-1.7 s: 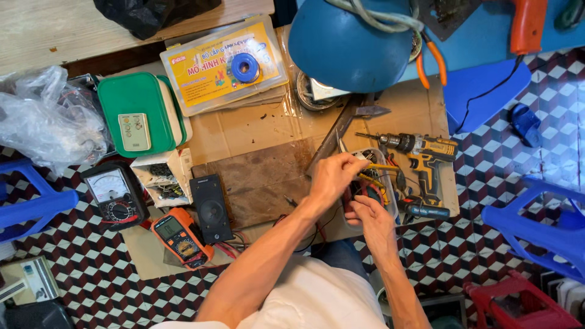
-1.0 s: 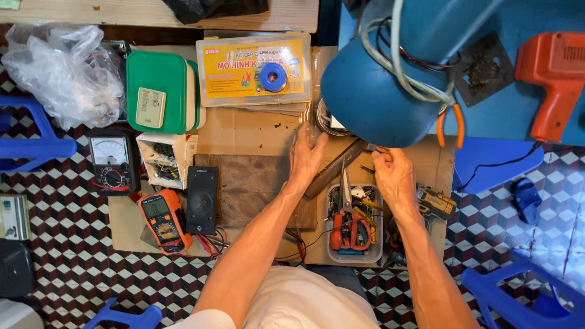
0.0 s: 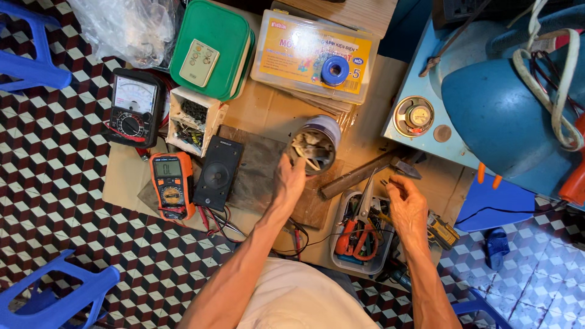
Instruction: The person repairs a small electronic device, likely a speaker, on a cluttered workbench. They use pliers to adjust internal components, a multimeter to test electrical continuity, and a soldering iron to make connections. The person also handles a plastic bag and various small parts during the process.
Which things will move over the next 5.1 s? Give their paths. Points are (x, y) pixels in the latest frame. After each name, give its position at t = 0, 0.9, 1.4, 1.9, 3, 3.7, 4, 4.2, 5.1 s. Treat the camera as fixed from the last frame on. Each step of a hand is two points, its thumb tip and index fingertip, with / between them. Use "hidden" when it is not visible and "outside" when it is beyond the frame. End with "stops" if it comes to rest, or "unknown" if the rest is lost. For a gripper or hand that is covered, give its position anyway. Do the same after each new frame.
black speaker panel: (218, 173) (218, 173) (219, 173) (223, 161) (155, 105) (208, 146) (250, 171) (267, 172) (266, 141)
round tin can of parts: (314, 146) (386, 115) stops
thin black wire: (318, 240) (318, 240) (318, 240) (318, 240) (250, 253) (318, 217) (295, 185) (313, 171) (289, 302)
left hand: (301, 161)/(299, 154) (352, 132)/(343, 119) (230, 204)/(202, 185) (237, 190)/(201, 165) (185, 205)/(95, 74) (211, 224)/(230, 174) (227, 220)/(271, 203) (234, 222)/(277, 203) (251, 143)/(276, 151)
right hand: (390, 185)/(392, 178) (395, 204)/(397, 197) (369, 219)/(378, 201) (324, 247)/(335, 233) (331, 272)/(339, 264) (311, 227)/(312, 220) (307, 253)/(325, 231) (286, 247)/(307, 215) outside

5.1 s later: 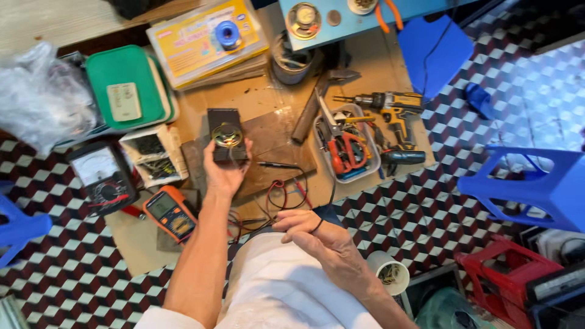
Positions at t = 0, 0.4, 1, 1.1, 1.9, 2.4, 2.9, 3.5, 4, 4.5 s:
black speaker panel: (227, 136) (240, 134) stops
thin black wire: (319, 224) (285, 202) (294, 175) (293, 165) (340, 149) (319, 129) (310, 187) (302, 198) (367, 139) (367, 139)
left hand: (212, 139)/(236, 134) (226, 155)/(227, 157) (283, 178)/(287, 179) (273, 179)/(276, 179) (215, 200)/(212, 192) (282, 180)/(278, 168) (302, 198)/(297, 188) (263, 184)/(265, 181) (241, 177)/(229, 178) (282, 195)/(263, 191)
right hand: (298, 238)/(285, 240) (287, 223)/(277, 205) (322, 155)/(303, 155) (327, 143)/(312, 147) (495, 88)/(481, 85) (384, 108)/(375, 121) (320, 181)/(309, 182) (308, 182)/(307, 195) (409, 150)/(403, 150) (394, 122)/(391, 124)

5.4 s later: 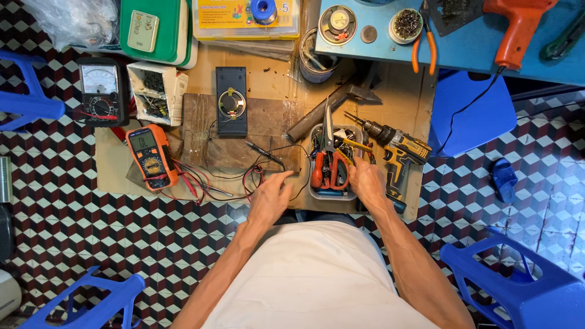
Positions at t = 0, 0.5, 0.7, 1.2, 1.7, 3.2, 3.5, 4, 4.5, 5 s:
orange-handled scissors: (330, 155) (329, 152) (328, 153) (318, 150) (313, 147) (340, 145) stops
green-handled cutting pliers: hidden hidden (320, 138) (338, 163) (336, 164) (318, 142) (318, 142) (318, 142) (318, 142) hidden
thin black wire: (305, 169) (305, 169) (305, 169) hidden hidden (365, 179) (346, 171) (317, 158) (302, 148) (271, 177)
left hand: (289, 185)/(289, 172) (343, 193)/(336, 185) (338, 190)/(334, 187) (308, 180)/(305, 177) (299, 170)/(295, 164) (349, 193)/(350, 175) (336, 157)/(346, 149) (309, 135)/(302, 120) (281, 125)/(286, 122) (284, 166)/(288, 155)
right hand: (352, 164)/(353, 162) (370, 175)/(364, 175) (358, 184)/(356, 182) (340, 183)/(350, 180) (341, 179)/(351, 173) (387, 168)/(374, 173) (360, 169)/(348, 172) (334, 180)/(328, 190) (336, 177)/(333, 188) (308, 146)/(303, 140)

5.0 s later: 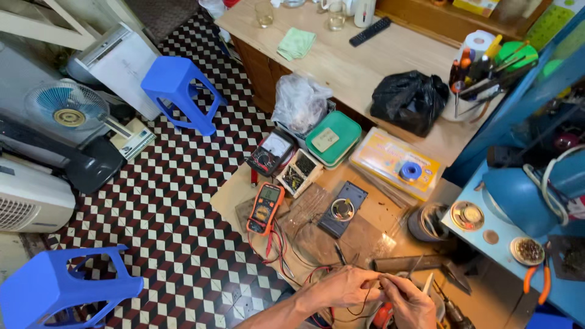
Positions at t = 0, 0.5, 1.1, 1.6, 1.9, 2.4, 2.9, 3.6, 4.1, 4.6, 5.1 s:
orange digital multimeter: (265, 208) (265, 208) (265, 208) (265, 208) (265, 208) (265, 208) (265, 208) (251, 194) (254, 201) (256, 196) (248, 196)
thin black wire: (370, 292) (326, 216) (303, 122) hidden hidden hidden hidden hidden (285, 122) stops
metal tweezers: (276, 257) (276, 257) (276, 257) (276, 257) (276, 257) (276, 257) (276, 257) (276, 248) (352, 236) (361, 236) (361, 236)
clear plastic bag: (300, 102) (300, 102) (300, 102) (287, 92) (292, 95) (276, 96) (259, 100) (266, 106) (271, 111) stops
left hand: (375, 289)/(377, 280) (325, 218)/(325, 239) (301, 130)/(300, 132) (319, 111)/(316, 109) (310, 121)/(311, 123) (300, 123)/(297, 120) (297, 110)/(295, 109) (252, 211)/(241, 177) (251, 220)/(244, 182) (254, 215)/(243, 181) (256, 215)/(244, 183)
right hand: (388, 281)/(385, 273) (335, 222)/(332, 217) (321, 207)/(328, 209) (320, 257)/(328, 259) (310, 226)/(320, 226) (308, 218)/(318, 217) (311, 240)/(320, 241) (281, 264)/(285, 253) (346, 256)/(356, 244) (329, 268)/(344, 252) (355, 326)/(373, 320)

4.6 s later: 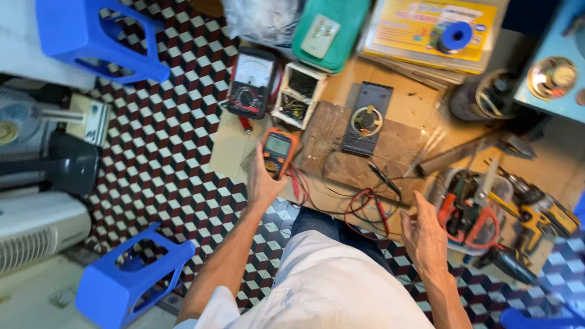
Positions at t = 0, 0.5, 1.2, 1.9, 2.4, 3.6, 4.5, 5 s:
orange digital multimeter: (277, 153) (263, 152) stops
red test probe with lead: (382, 215) (382, 215) (382, 215) (456, 199) (504, 309) (368, 240) (374, 212) (301, 149)
black test probe with lead: (384, 177) (384, 177) (384, 177) (475, 229) (494, 296) (373, 244) (385, 206) (444, 176)
left hand: (283, 175)/(254, 141) (284, 171)/(253, 139) (307, 195)/(312, 198) (283, 180)/(289, 189) (287, 191)/(295, 199) (365, 220)/(371, 206) (365, 191)/(375, 190) (312, 134)/(312, 134)
right hand: (397, 210)/(410, 188) (440, 257)/(457, 245) (372, 251)/(374, 246) (490, 266)/(464, 262) (471, 293)/(467, 289) (359, 251)/(363, 245) (378, 204)/(376, 211) (450, 163)/(435, 181)

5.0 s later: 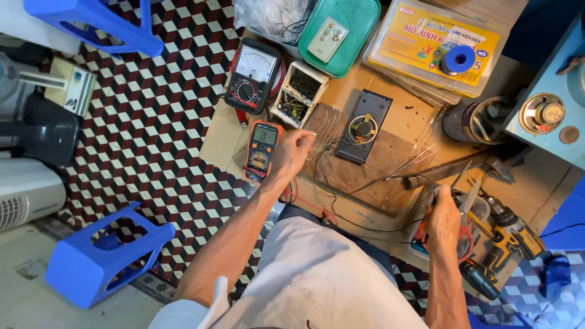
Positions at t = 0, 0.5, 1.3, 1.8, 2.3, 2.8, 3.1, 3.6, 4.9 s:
red test probe with lead: (297, 151) (341, 138) (341, 136) (340, 136) (339, 134) (339, 135) (338, 135) (347, 133) (348, 132)
black test probe with lead: (435, 196) (364, 154) (361, 150) (360, 150) (360, 149) (359, 149) (358, 149) (366, 146) (368, 145)
left hand: (310, 138)/(310, 137) (347, 134)/(346, 133) (345, 132)/(344, 134) (346, 133)/(343, 135) (347, 130)/(343, 133) (346, 132)/(343, 134) (346, 131)/(342, 134) (352, 129)/(349, 130) (354, 128)/(351, 129)
right hand: (444, 187)/(426, 201) (369, 142)/(365, 143) (363, 139)/(361, 137) (362, 139)/(361, 138) (362, 139)/(360, 137) (361, 138)/(359, 137) (361, 140)/(360, 138) (368, 136)/(365, 135) (369, 135)/(366, 134)

